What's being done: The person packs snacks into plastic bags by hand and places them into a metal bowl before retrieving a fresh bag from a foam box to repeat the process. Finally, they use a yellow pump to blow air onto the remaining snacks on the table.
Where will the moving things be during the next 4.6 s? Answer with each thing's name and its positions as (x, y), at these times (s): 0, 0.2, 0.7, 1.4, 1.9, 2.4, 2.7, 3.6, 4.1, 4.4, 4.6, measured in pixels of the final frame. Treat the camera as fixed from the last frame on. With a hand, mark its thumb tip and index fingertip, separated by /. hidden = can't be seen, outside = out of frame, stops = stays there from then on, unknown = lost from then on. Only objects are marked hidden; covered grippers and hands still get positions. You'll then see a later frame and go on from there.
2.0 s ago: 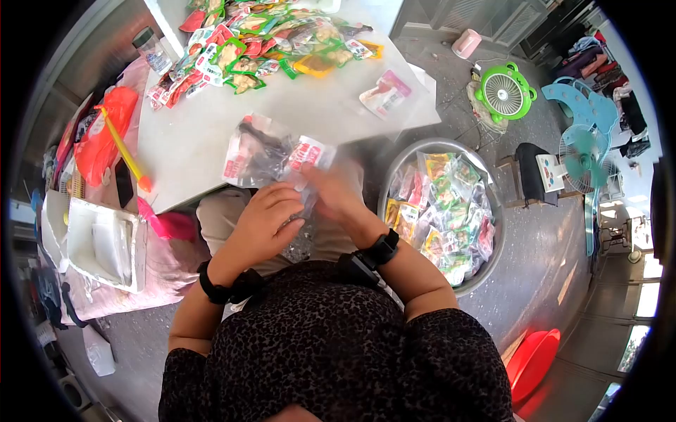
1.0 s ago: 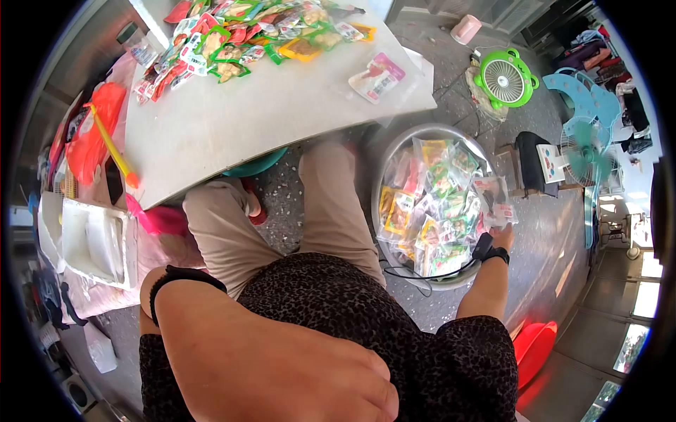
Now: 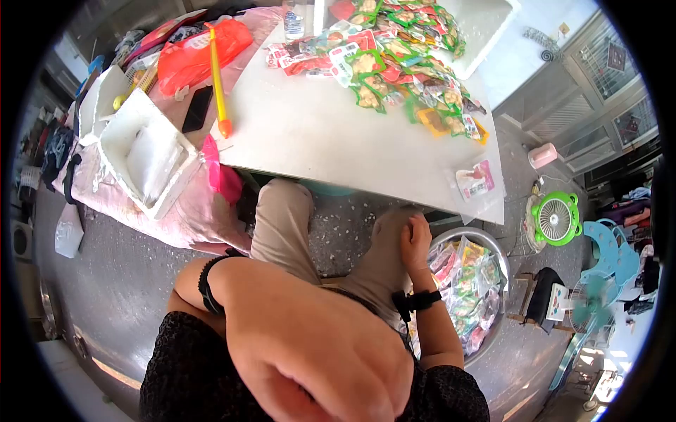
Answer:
yellow hand pump with orange ends: (218, 82) (218, 82) (212, 69) (270, 114) (367, 100) (380, 141) (385, 172) (408, 176) (456, 159) (456, 201) (472, 182)
pile of assorted snack packets: (391, 82) (391, 82) (391, 82) (391, 82) (391, 82) (385, 77) (369, 87) (362, 100) (365, 98) (378, 108) (374, 110)
left hand: outside (303, 195)/(303, 184) (229, 114)/(216, 101) (312, 234)/(292, 190) (298, 219)/(301, 207) (293, 216)/(294, 209) (296, 217)/(298, 209) (297, 214)/(299, 207) (294, 214)/(296, 207) (301, 214)/(302, 207) (302, 215)/(302, 208)
right hand: (407, 229)/(411, 219) (403, 231)/(407, 221) (404, 228)/(407, 222) (327, 210)/(325, 197) (372, 187)/(384, 167) (395, 230)/(405, 207) (400, 272)/(410, 249) (415, 274)/(428, 252) (451, 229)/(460, 211) (447, 285)/(459, 264) (456, 259)/(468, 240)

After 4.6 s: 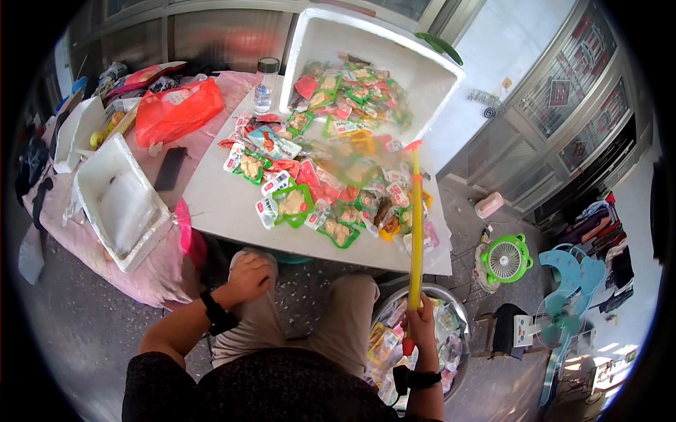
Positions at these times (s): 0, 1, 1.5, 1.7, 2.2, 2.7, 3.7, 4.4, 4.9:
yellow hand pump with orange ends: (417, 243) (425, 251) (416, 251) (364, 220) (265, 207) (296, 203) (312, 214) (337, 214) (254, 212)
left hand: (269, 279)/(269, 274) (264, 280)/(265, 275) (268, 283)/(267, 276) (278, 303)/(278, 290) (282, 294)/(287, 280) (274, 294)/(279, 284) (269, 296)/(276, 287) (272, 301)/(278, 292) (293, 304)/(301, 305)
right hand: (409, 309)/(418, 292) (415, 307)/(424, 293) (394, 330)/(409, 312) (368, 315)/(377, 291) (290, 270)/(295, 250) (325, 265)/(327, 243) (347, 287)/(348, 265) (359, 286)/(363, 267) (276, 265)/(278, 250)

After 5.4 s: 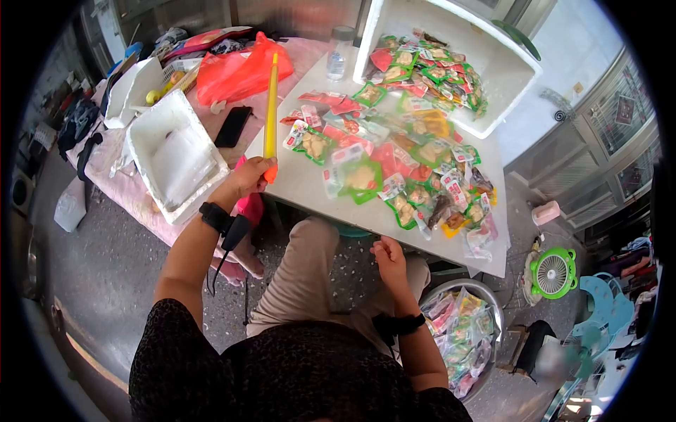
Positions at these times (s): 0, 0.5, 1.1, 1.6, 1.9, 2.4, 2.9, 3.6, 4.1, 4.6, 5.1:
yellow hand pump with orange ends: (271, 114) (278, 95) (277, 102) stops
clear plastic zip bag: hidden hidden (170, 160) (179, 166) (204, 161) (300, 234) (301, 258) (301, 254) (301, 243) (254, 177) (294, 177)
green snack packet with white label: (357, 179) (357, 179) (357, 179) (357, 179) (357, 179) (357, 179) (357, 179) (357, 179) (357, 179) (355, 171) (400, 179)
left hand: (275, 160)/(273, 171) (278, 139)/(267, 139) (203, 154)/(196, 144) (176, 171)/(176, 172) (226, 179)/(226, 181) (326, 266)/(324, 269) (295, 262)/(295, 265) (306, 270)/(306, 261) (301, 259)/(302, 249) (274, 208)/(277, 193) (332, 196)/(333, 185)
right hand: (376, 248)/(380, 237) (408, 261)/(412, 254) (423, 265)/(424, 259) (425, 266)/(427, 262) (415, 261)/(415, 255) (336, 252)/(332, 256) (322, 261)/(317, 263) (320, 261)/(321, 261) (346, 228)/(349, 214) (345, 185)/(345, 179) (397, 188)/(404, 175)

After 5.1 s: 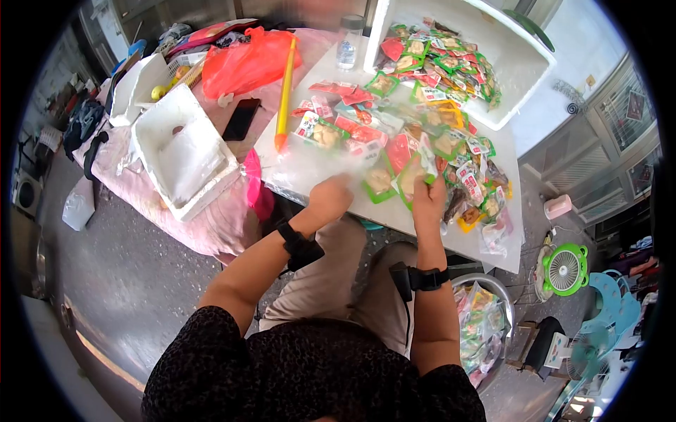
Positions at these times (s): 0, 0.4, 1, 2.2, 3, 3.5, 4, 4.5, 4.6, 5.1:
clear plastic zip bag: (306, 171) (324, 177) (330, 179) (321, 171) (320, 170) (320, 176) (317, 176) (310, 168) stops
green snack packet with white label: (416, 172) (397, 197) (387, 200) (335, 172) (334, 172) (330, 173) (325, 174) (311, 167) stops
green snack packet with white label: (378, 179) (378, 179) (378, 179) (378, 179) (389, 167) (396, 198) (383, 196) (362, 195) (361, 199) (351, 199)
left hand: (345, 189)/(347, 178) (359, 198)/(360, 190) (363, 205)/(367, 194) (353, 200)/(357, 190) (349, 196)/(350, 187) (352, 193)/(353, 185) (348, 202)/(348, 198) (343, 197)/(344, 189) (341, 199)/(343, 191) (349, 200)/(354, 191)
right hand: (414, 182)/(420, 168) (403, 203)/(412, 188) (404, 206)/(401, 204) (389, 168)/(396, 162) (393, 164)/(396, 161) (396, 206)/(400, 202) (374, 205)/(377, 197) (367, 202)/(362, 197) (382, 201)/(376, 196) (365, 207)/(365, 196)

